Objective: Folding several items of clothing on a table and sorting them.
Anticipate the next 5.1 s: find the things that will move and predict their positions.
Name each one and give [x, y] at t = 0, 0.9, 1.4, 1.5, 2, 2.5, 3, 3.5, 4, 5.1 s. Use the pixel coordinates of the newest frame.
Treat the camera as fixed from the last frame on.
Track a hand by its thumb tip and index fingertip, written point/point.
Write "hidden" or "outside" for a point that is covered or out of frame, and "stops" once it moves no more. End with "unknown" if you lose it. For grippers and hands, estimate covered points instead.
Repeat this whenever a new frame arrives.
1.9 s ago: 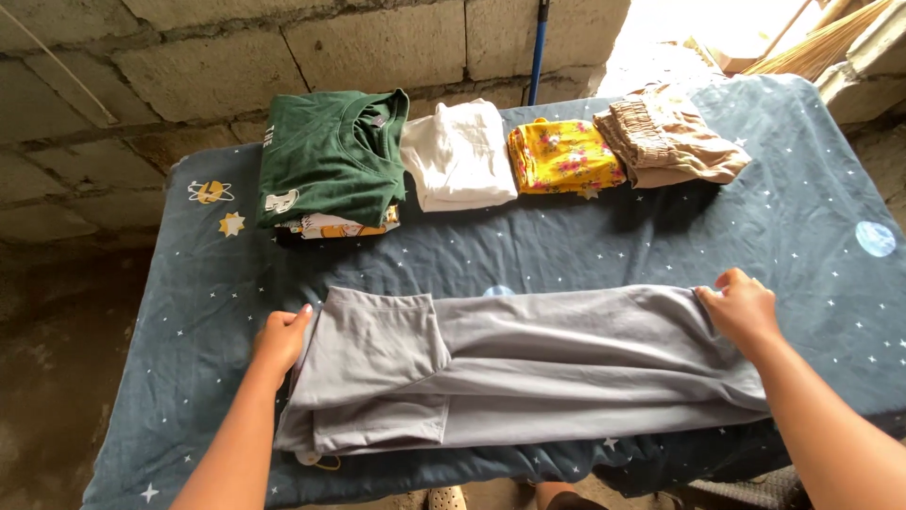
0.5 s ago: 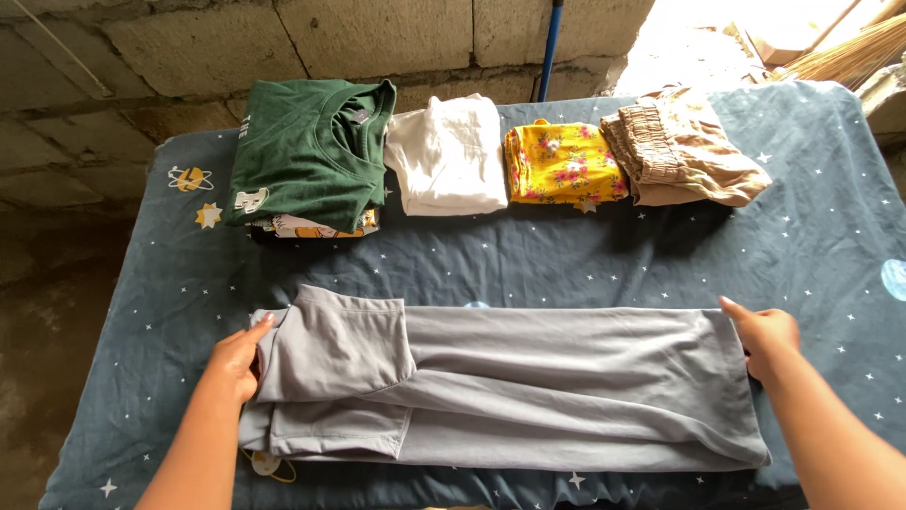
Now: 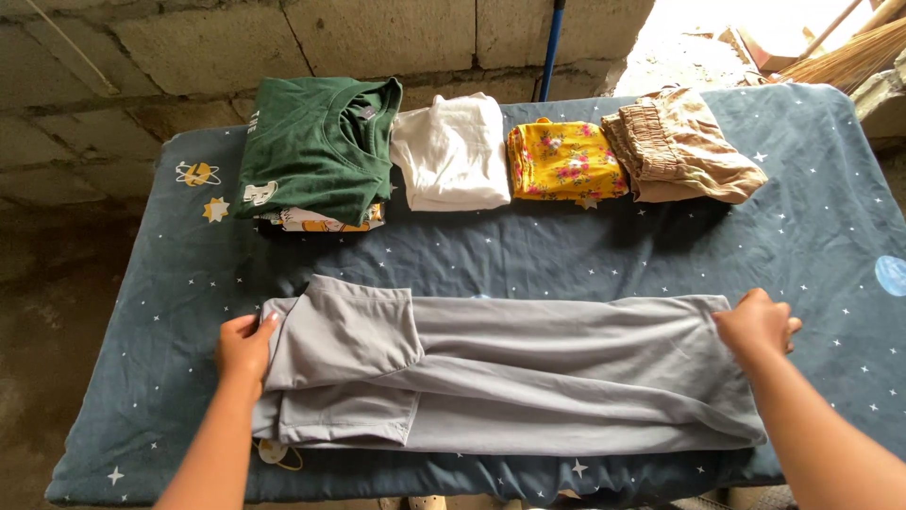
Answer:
gray eagle-print T-shirt: [503, 371] [497, 376] [492, 374] [499, 364] [507, 378] [444, 379] [425, 374] [416, 377] [414, 372] [347, 370]
left hand: [274, 321]/[260, 321] [261, 406]/[255, 400] [348, 364]/[344, 339] [380, 359]/[391, 331] [471, 398]/[471, 343] [522, 351]/[523, 333] [474, 365]/[459, 338] [446, 385]/[427, 343] [439, 382]/[447, 343] [288, 374]/[284, 354]
right hand: [711, 315]/[738, 303] [644, 374]/[702, 348] [716, 382]/[774, 384] [720, 382]/[766, 384] [756, 365]/[738, 350] [569, 339]/[577, 284] [555, 351]/[568, 326] [539, 370]/[570, 329] [533, 360]/[537, 333] [430, 364]/[459, 338]

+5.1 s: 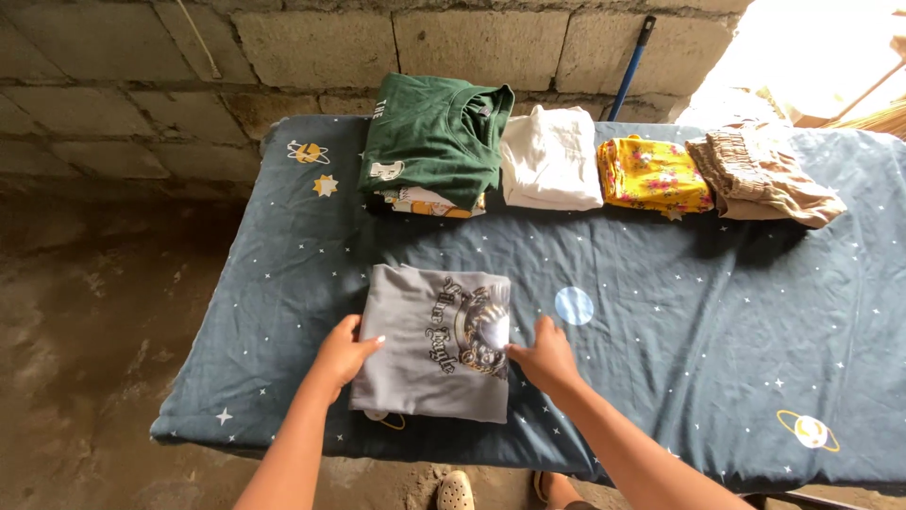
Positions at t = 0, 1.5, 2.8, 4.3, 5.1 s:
gray eagle-print T-shirt: [433, 343] [512, 356] [537, 309] [442, 152] [427, 158]
left hand: [382, 340]/[374, 323] [457, 356]/[458, 357] [495, 313]/[489, 284] [398, 150]/[402, 139] [375, 171]/[375, 162]
right hand: [510, 346]/[537, 325] [539, 402]/[530, 370] [600, 316]/[582, 274] [483, 171]/[503, 134] [483, 176]/[502, 158]

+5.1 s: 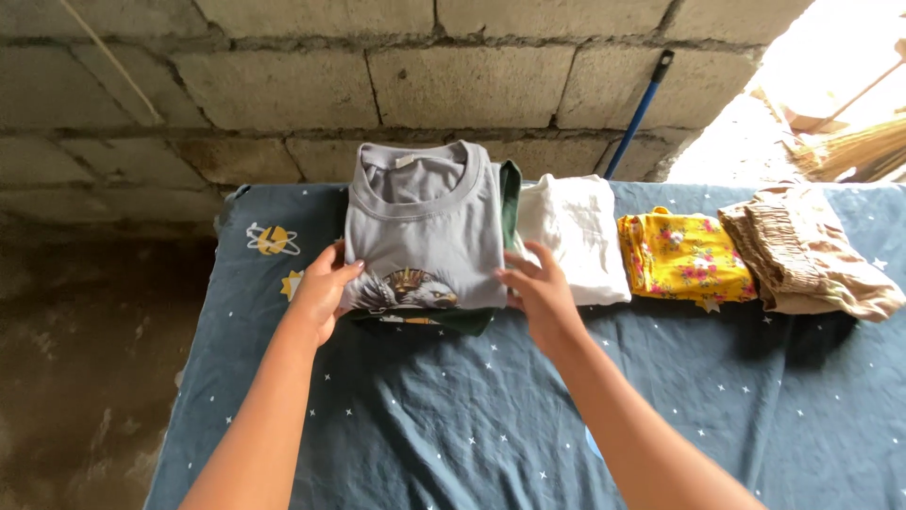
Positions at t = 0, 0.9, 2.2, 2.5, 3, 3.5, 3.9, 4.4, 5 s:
gray eagle-print T-shirt: [425, 231] [439, 188] stops
olive green lace-up shorts: hidden hidden outside outside outside outside outside outside [603, 443]
left hand: [361, 263]/[361, 244] [609, 483]/[586, 439] outside outside outside outside outside [633, 448]/[643, 490] [557, 322]/[544, 289]
right hand: [499, 272]/[520, 239] [777, 507]/[762, 490] outside outside outside outside outside [768, 424]/[710, 395] [667, 341]/[646, 368]

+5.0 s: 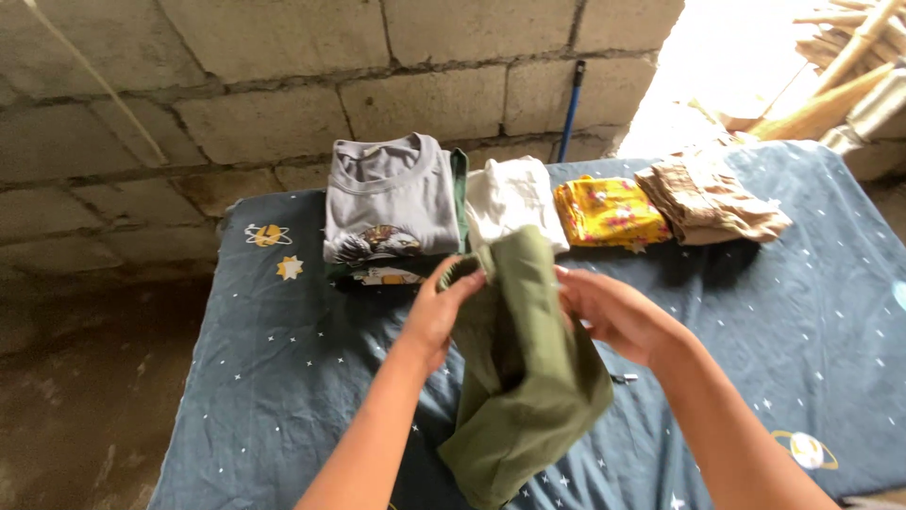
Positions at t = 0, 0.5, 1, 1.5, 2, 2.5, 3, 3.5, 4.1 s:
olive green lace-up shorts: [524, 368] [531, 383] [523, 382] [517, 389] [567, 347] [586, 376] [599, 379] [595, 380] [599, 416]
left hand: [475, 274]/[471, 258] [480, 294]/[486, 290] [447, 271]/[451, 266] [471, 267]/[476, 276] [410, 258]/[406, 262] [539, 314]/[578, 289] [532, 315]/[492, 279] [536, 263]/[529, 266] [598, 401]/[580, 344]
right hand: [561, 280]/[550, 305] [564, 284]/[555, 275] [593, 347]/[564, 307] [564, 352]/[587, 346] [691, 261]/[694, 249] [658, 305]/[649, 284] [725, 293]/[727, 305] [707, 316]/[731, 325] [634, 309]/[619, 308]

